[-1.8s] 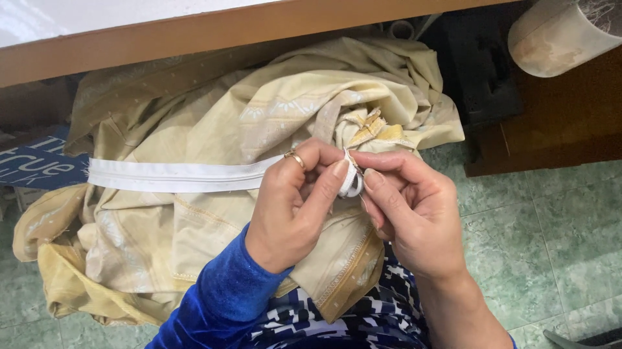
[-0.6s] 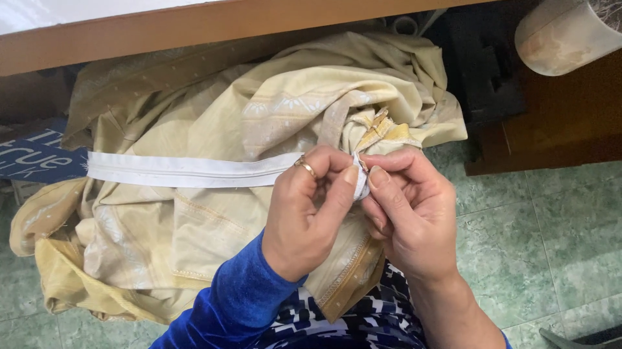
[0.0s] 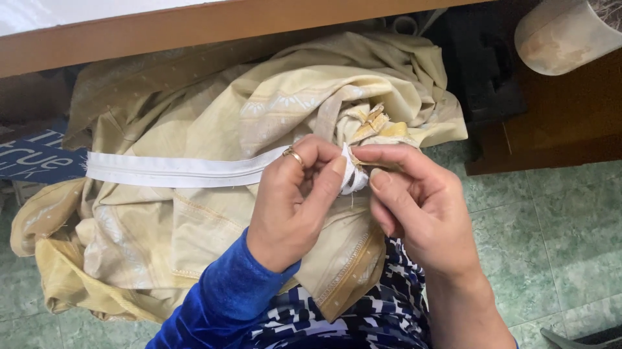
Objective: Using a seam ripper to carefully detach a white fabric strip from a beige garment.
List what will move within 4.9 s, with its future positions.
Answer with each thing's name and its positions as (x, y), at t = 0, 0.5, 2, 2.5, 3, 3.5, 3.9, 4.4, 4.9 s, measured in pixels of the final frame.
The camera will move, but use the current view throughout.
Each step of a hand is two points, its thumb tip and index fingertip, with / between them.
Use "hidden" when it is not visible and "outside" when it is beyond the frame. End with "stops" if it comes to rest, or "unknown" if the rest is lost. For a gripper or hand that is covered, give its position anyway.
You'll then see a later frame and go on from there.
blue-handled seam ripper: (365, 171) (362, 175) (359, 168) (359, 173) (360, 174) (356, 171) stops
white zipper strip: (225, 174) (226, 174) (229, 165) (227, 167) (230, 167) (229, 161) stops
left hand: (341, 161)/(343, 177) (343, 164)/(343, 176) (346, 163)/(345, 174) (341, 165)/(339, 176) (345, 169)/(350, 165) (344, 165)/(341, 175) (343, 165)/(342, 180) (344, 168)/(342, 180) (343, 167)/(331, 185)
right hand: (373, 176)/(355, 156) (370, 181)/(353, 158) (366, 175)/(352, 160) (367, 179)/(352, 164) (368, 179)/(351, 164) (365, 177)/(354, 167) (363, 176)/(356, 171) (363, 176)/(357, 173) (358, 177)/(352, 175)

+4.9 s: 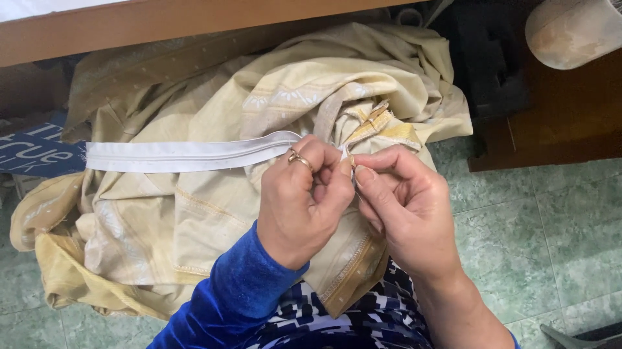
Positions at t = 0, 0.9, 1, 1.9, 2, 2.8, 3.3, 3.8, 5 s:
blue-handled seam ripper: (354, 169) (352, 176) (351, 175) (354, 162) (360, 160) (408, 170) (404, 157) (377, 167) (378, 172)
left hand: (345, 163)/(332, 182) (341, 162)/(333, 183) (341, 163)/(335, 184) (349, 171)/(343, 189) (349, 166)/(344, 184) (349, 167)/(353, 163) (360, 157)/(355, 169) (357, 153)/(358, 163) (363, 161)/(367, 173)
right hand: (361, 174)/(354, 171) (359, 181)/(350, 172) (361, 182)/(351, 173) (359, 166)/(367, 182) (367, 158)/(362, 169) (371, 162)/(381, 165) (397, 161)/(378, 148) (380, 175)/(367, 144) (386, 173)/(372, 156)

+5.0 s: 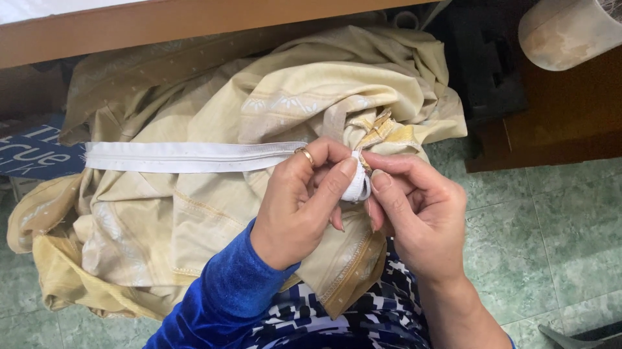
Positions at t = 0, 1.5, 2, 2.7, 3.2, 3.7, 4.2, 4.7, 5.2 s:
blue-handled seam ripper: (369, 174) (400, 164) (374, 172) (376, 172) (384, 153) (416, 163) (378, 172) stops
left hand: (354, 164)/(359, 175) (351, 163)/(349, 173) (354, 165)/(353, 174) (356, 169)/(348, 185) (373, 182)/(368, 194) (360, 169)/(357, 185) (355, 164)/(350, 179) stops
right hand: (376, 176)/(363, 159) (404, 168)/(382, 153) (377, 178)/(364, 155) (384, 176)/(368, 163) (388, 157)/(392, 185) (380, 161)/(384, 170) (385, 176)/(368, 155) (381, 175)/(368, 162) (382, 175)/(371, 159)

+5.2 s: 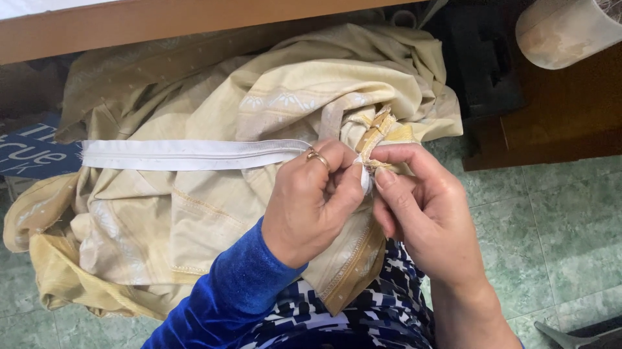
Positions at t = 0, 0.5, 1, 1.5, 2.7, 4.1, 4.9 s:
blue-handled seam ripper: (373, 172) (428, 195) (377, 174) (375, 174) (374, 177) (369, 175) (365, 172)
right hand: (379, 176)/(368, 160) (405, 179)/(389, 152) (383, 179)/(367, 152) (380, 178)/(365, 151) (380, 182)/(363, 157) (375, 179)/(360, 162) (372, 174)/(359, 165)

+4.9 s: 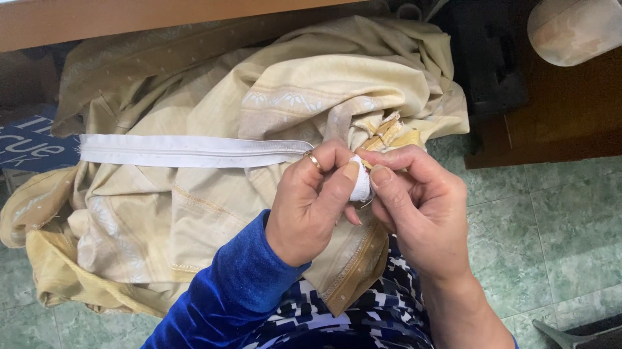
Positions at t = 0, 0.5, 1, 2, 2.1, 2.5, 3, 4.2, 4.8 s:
blue-handled seam ripper: (369, 170) (370, 174) (375, 153) (418, 173) (398, 181) (376, 173) (373, 171) (370, 173) (369, 175)
left hand: (355, 166)/(355, 186) (357, 169)/(355, 189) (369, 178)/(362, 198) (360, 164)/(358, 175) (363, 162)/(359, 176) (361, 160)/(358, 176) (361, 161)/(357, 175) (358, 165)/(360, 178) (357, 166)/(360, 180)
right hand: (376, 172)/(363, 163) (377, 177)/(364, 165) (382, 153)/(382, 178) (403, 167)/(395, 144) (395, 182)/(382, 154) (381, 181)/(373, 152) (379, 179)/(369, 154) (375, 176)/(366, 161) (375, 179)/(363, 164)

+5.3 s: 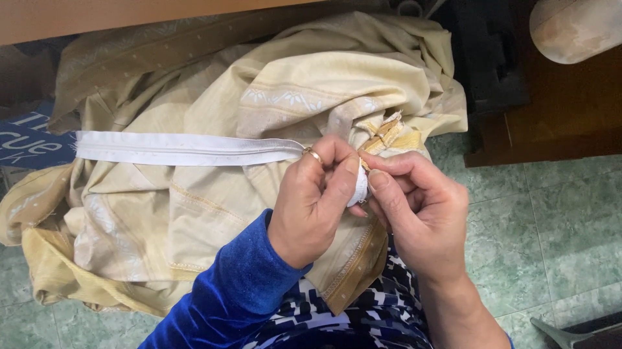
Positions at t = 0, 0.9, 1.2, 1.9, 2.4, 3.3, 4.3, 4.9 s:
blue-handled seam ripper: (367, 173) (422, 180) (416, 179) (383, 173) (379, 172) (377, 171) (396, 184) (383, 168)
left hand: (355, 163)/(360, 176) (364, 164)/(362, 173) (369, 167)/(365, 178) (366, 163)/(361, 174) (365, 165)/(361, 174) (364, 169)/(363, 176) (365, 168)/(366, 175) (369, 171)/(363, 178)
right hand: (373, 175)/(365, 165) (388, 167)/(394, 166) (381, 168)/(389, 176) (385, 181)/(376, 154) (383, 180)/(374, 155) (385, 176)/(368, 154) (397, 157)/(375, 153) (389, 170)/(371, 152)

